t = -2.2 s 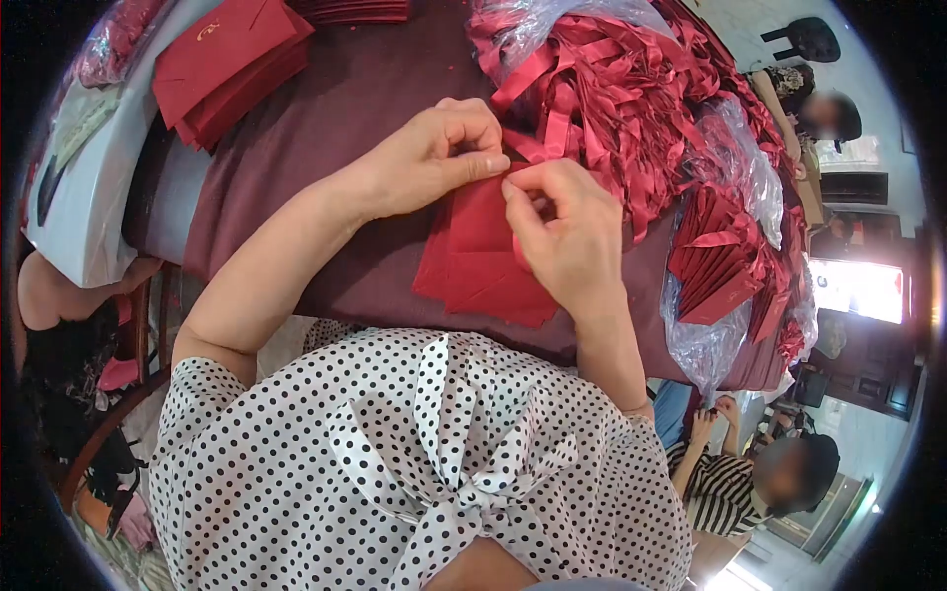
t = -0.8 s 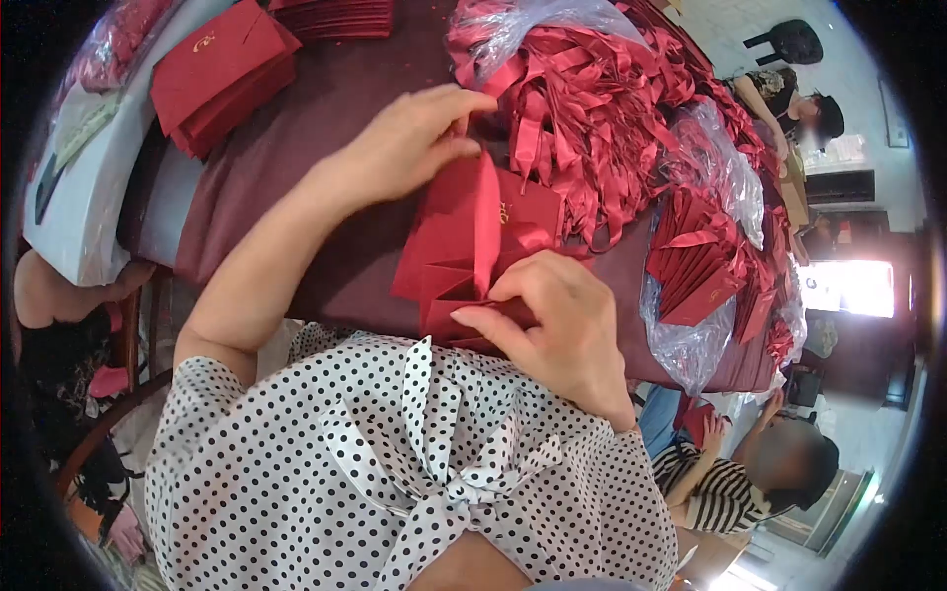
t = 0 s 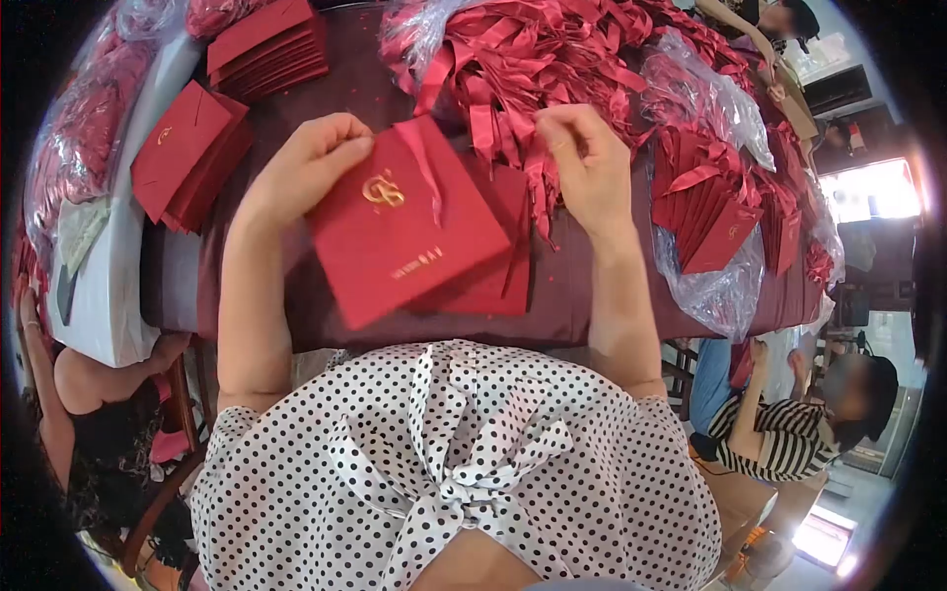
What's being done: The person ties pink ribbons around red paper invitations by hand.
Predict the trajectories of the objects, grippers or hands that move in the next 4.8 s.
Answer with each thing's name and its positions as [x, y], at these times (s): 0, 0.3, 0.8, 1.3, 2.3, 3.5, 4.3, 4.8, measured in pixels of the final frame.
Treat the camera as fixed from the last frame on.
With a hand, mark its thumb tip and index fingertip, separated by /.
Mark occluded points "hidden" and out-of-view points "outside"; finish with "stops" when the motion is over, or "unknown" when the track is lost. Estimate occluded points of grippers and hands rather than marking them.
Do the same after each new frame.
red paper bag with gold logo: [407, 222] [437, 233] [445, 261] [442, 251] [425, 256] [442, 266] [454, 257] [413, 217]
pink satin ribbon: [423, 165] [402, 167] [439, 184] [436, 140] hidden hidden hidden [390, 119]
pink satin ribbon: hidden hidden hidden [613, 134] [445, 179] [464, 169] [401, 200] [391, 158]
left hand: [374, 143]/[374, 149] [401, 153]/[407, 164] [428, 179]/[443, 166] [423, 180]/[438, 142] [424, 188]/[413, 188] [428, 220]/[434, 209] [349, 183]/[342, 183] [272, 140]/[283, 165]
right hand: [556, 116]/[541, 109] [507, 169]/[497, 158] [461, 221]/[466, 207] [711, 126]/[696, 123] [449, 186]/[457, 183] [444, 225]/[450, 203] [448, 244]/[471, 221] [483, 194]/[519, 125]

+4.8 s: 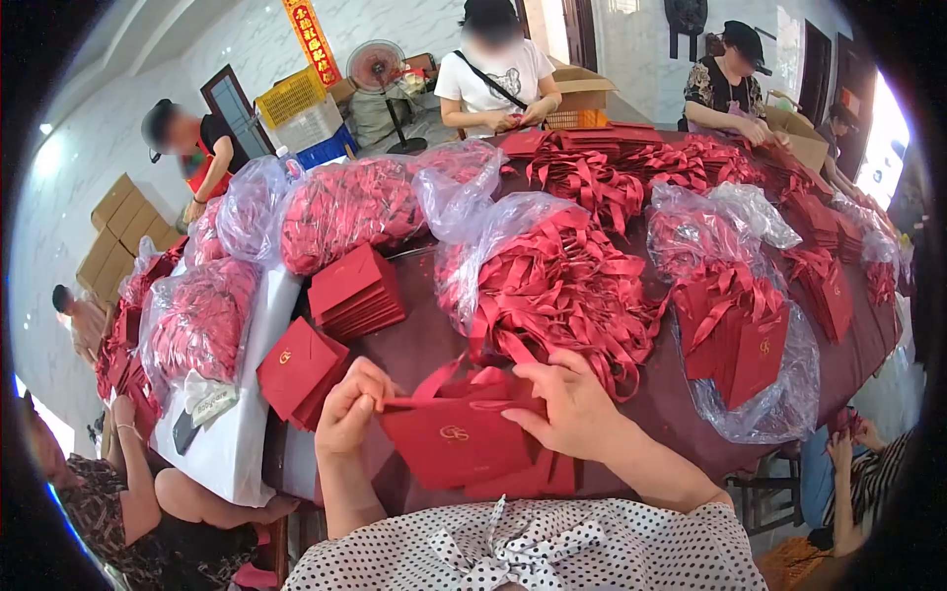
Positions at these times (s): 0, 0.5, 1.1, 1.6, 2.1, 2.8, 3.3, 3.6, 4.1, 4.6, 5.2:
red paper bag with gold logo: [459, 440] [473, 441] [479, 414] [476, 403] [477, 399] [505, 466] [510, 454] [510, 460] [505, 457] [498, 463] [495, 465]
pink satin ribbon: [440, 378] [429, 374] [415, 367] [409, 352] [424, 358] hidden hidden hidden hidden hidden [472, 382]
pink satin ribbon: [444, 403] [491, 402] [496, 393] [511, 358] [516, 359] [511, 454] [531, 447] [550, 453] [535, 453] [515, 427] [505, 435]
left hand: [369, 396]/[378, 408] [395, 359]/[411, 367] [391, 357]/[399, 363] [384, 358]/[395, 357] [433, 382]/[424, 377] [490, 428]/[482, 420] [484, 416]/[484, 419] [474, 403]/[494, 408] [478, 399]/[486, 408] [476, 403]/[475, 409] [477, 412]/[472, 415]
right hand: [505, 419]/[514, 372] [498, 428]/[501, 399] [530, 423]/[555, 413] [587, 353]/[584, 337] [585, 359]/[581, 345] [484, 432]/[476, 428] [500, 403]/[501, 403] [506, 403]/[509, 399] [497, 418]/[497, 412] [489, 424]/[493, 421] [484, 428]/[485, 426]

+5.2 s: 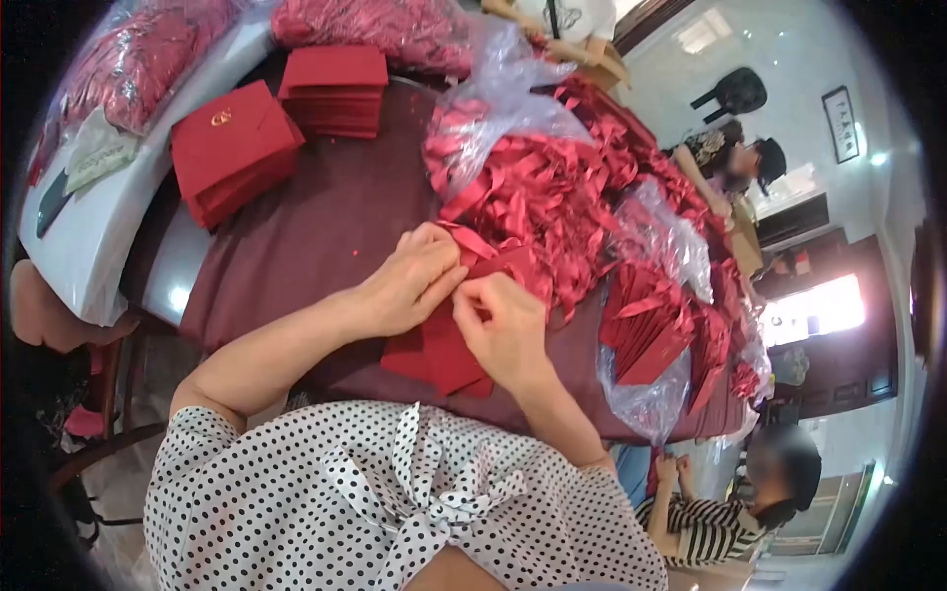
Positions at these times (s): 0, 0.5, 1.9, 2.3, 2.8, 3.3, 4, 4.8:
red paper bag with gold logo: [456, 343] [454, 347] [468, 359] [454, 359] [448, 337] [442, 338] [447, 335] [430, 348]
pink satin ribbon: [471, 241] hidden [511, 303] [495, 298] [502, 274] [494, 275] [506, 261] [486, 256]
pink satin ribbon: [485, 313] [494, 318] [466, 313] [453, 297] [470, 277] [466, 279] [466, 276] [430, 291]
left hand: [457, 276]/[448, 276] [452, 294]/[447, 299] [450, 277]/[447, 292] [417, 185]/[432, 193] [472, 342]/[451, 306] [468, 336]/[462, 288] [469, 311]/[484, 275] [447, 249]/[446, 227]
right hand: [461, 296]/[467, 295] [453, 320]/[474, 298] [483, 357]/[489, 346] [476, 344]/[493, 326] [473, 312]/[492, 298] [469, 315]/[485, 299] [462, 326]/[477, 310] [455, 328]/[471, 313]

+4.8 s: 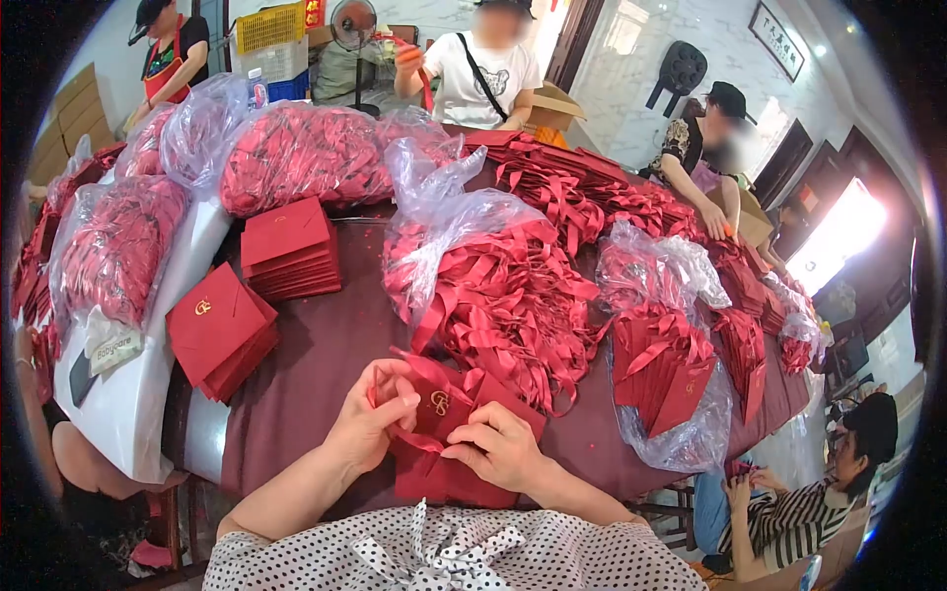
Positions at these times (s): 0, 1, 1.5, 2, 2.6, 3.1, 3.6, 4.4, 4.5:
red paper bag with gold logo: [436, 470] [434, 466] [551, 417] [687, 401] [687, 401] hidden hidden hidden hidden
red paper bag with gold logo: [436, 414] [436, 414] [436, 414] [446, 419] [439, 424] [437, 426] [437, 445] [436, 457] [437, 462]
pink satin ribbon: [451, 384] [449, 394] [597, 358] hidden hidden hidden hidden hidden hidden
pink satin ribbon: [407, 431] [422, 432] [596, 343] hidden hidden hidden hidden hidden hidden
pink satin ribbon: hidden hidden hidden hidden hidden [561, 386] [580, 355] [560, 338] [550, 335]
left hand: [410, 392]/[406, 370] [414, 399]/[412, 384] [402, 374]/[403, 364] [416, 385]/[413, 375] [418, 398]/[413, 364] [418, 397]/[407, 373] [421, 416]/[415, 381] [415, 429]/[411, 405] [417, 429]/[414, 410]
right hand: [444, 454]/[453, 439] [442, 457]/[452, 440] [606, 378]/[613, 384] [718, 383]/[722, 383] [530, 428]/[540, 399] [555, 367]/[558, 360] [601, 356]/[603, 346] [574, 335]/[569, 330] [586, 322]/[569, 321]

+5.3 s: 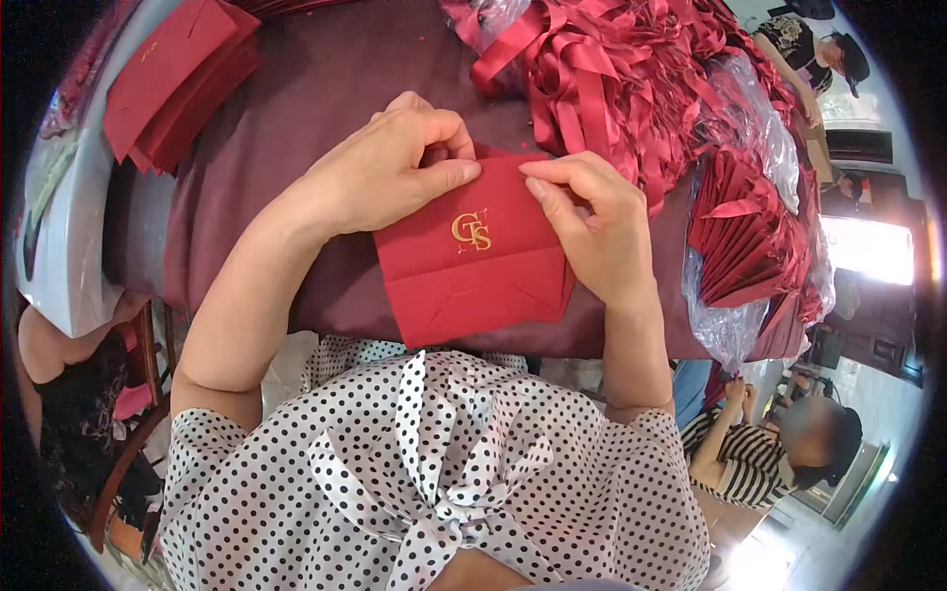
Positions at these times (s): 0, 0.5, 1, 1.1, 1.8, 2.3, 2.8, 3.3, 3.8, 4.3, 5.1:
red paper bag with gold logo: [473, 251] [468, 266] [472, 247] [473, 264] [447, 209] [464, 216] [472, 235] [489, 245] [485, 241] [485, 244] [477, 247]
pink satin ribbon: [570, 192] [499, 193] [467, 144] [460, 134] [414, 71] [566, 186] [654, 190] [590, 236] [543, 221] [540, 235] [538, 244]
left hand: [464, 172]/[452, 161] [477, 191]/[472, 181] [470, 161]/[460, 161] [479, 173]/[469, 172] [374, 46]/[378, 39] [451, 149]/[404, 134] [468, 158]/[445, 144] [482, 171]/[461, 161] [467, 111]/[452, 142] [480, 130]/[462, 150] [485, 134]/[466, 163]
right hand: [532, 185]/[534, 173] [516, 202]/[530, 209] [493, 161]/[519, 124] [489, 191]/[512, 161] [526, 192]/[558, 165] [569, 221]/[578, 144] [751, 215]/[740, 181] [617, 169]/[609, 92] [513, 154]/[507, 139] [505, 181]/[513, 176] [504, 187]/[514, 179]

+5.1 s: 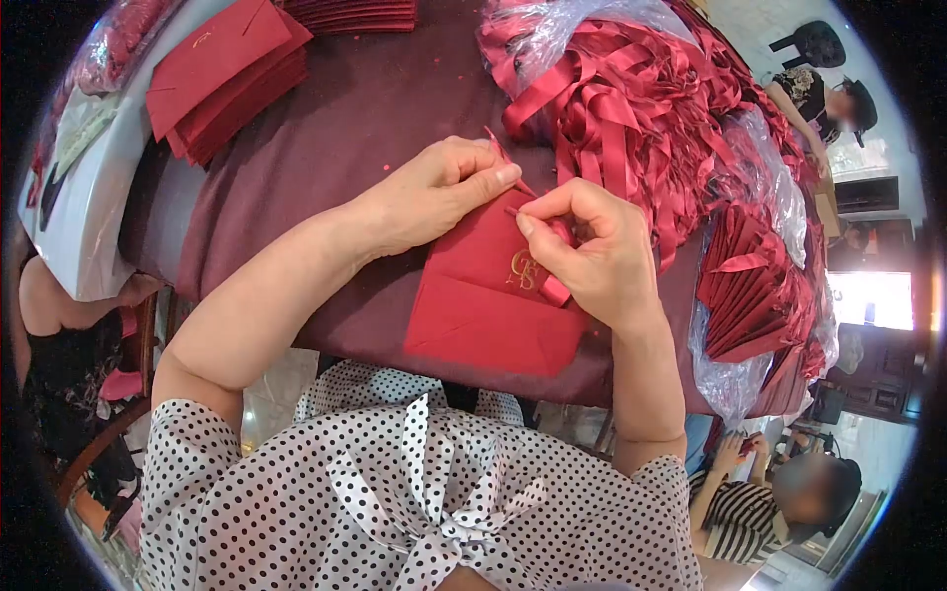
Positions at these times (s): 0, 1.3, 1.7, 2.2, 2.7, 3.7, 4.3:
red paper bag with gold logo: [496, 284] [524, 298] [534, 322] [509, 340] [489, 344] [703, 350] [515, 300]
pink satin ribbon: [556, 284] [534, 178] [541, 203] [551, 236] [536, 258] [705, 186] [554, 188]
left hand: [514, 174]/[493, 202] [506, 195]/[494, 189] [523, 237]/[507, 235] [480, 306]/[473, 287] [472, 303]/[460, 287] [446, 125]/[565, 45] [505, 229]/[482, 216]
right hand: [528, 226]/[539, 220] [524, 212]/[537, 205] [525, 254]/[544, 230] [505, 322]/[526, 289] [506, 322]/[531, 313] [811, 352]/[761, 276] [630, 205]/[589, 197]

